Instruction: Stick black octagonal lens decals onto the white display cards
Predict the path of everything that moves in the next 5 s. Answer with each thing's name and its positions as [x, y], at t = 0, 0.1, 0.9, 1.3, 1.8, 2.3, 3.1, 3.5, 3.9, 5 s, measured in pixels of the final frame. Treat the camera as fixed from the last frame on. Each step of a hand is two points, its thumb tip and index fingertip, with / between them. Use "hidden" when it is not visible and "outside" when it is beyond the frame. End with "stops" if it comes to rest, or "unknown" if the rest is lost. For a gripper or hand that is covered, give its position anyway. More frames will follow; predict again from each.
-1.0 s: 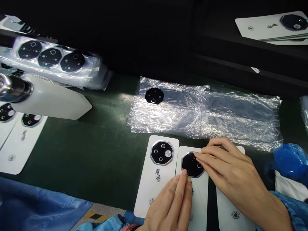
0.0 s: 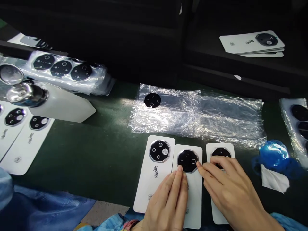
black octagonal lens decal: [187, 160] [187, 160] [203, 196] outside outside outside [199, 228] [201, 221] [194, 168] [191, 163]
white display card: [187, 187] [187, 187] [195, 214] outside outside outside outside outside [189, 188] [193, 186]
left hand: [180, 197]/[186, 177] [181, 197]/[186, 178] [183, 220]/[188, 179] outside outside outside outside [211, 222]/[198, 224] [160, 208]/[166, 167] outside/[199, 210]
right hand: [211, 169]/[193, 165] [210, 173]/[194, 170] [224, 182]/[226, 190] [238, 216]/[240, 224] outside outside/[214, 222] outside/[203, 203] [212, 215]/[206, 199] [207, 170]/[194, 155] [145, 105]/[149, 94]

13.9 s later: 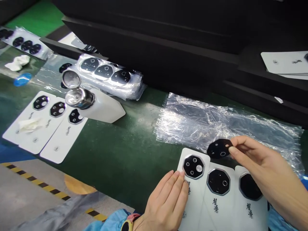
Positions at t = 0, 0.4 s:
black octagonal lens decal: [219, 149] [197, 168]
right hand: [225, 147]/[224, 153] [204, 157]/[201, 163]

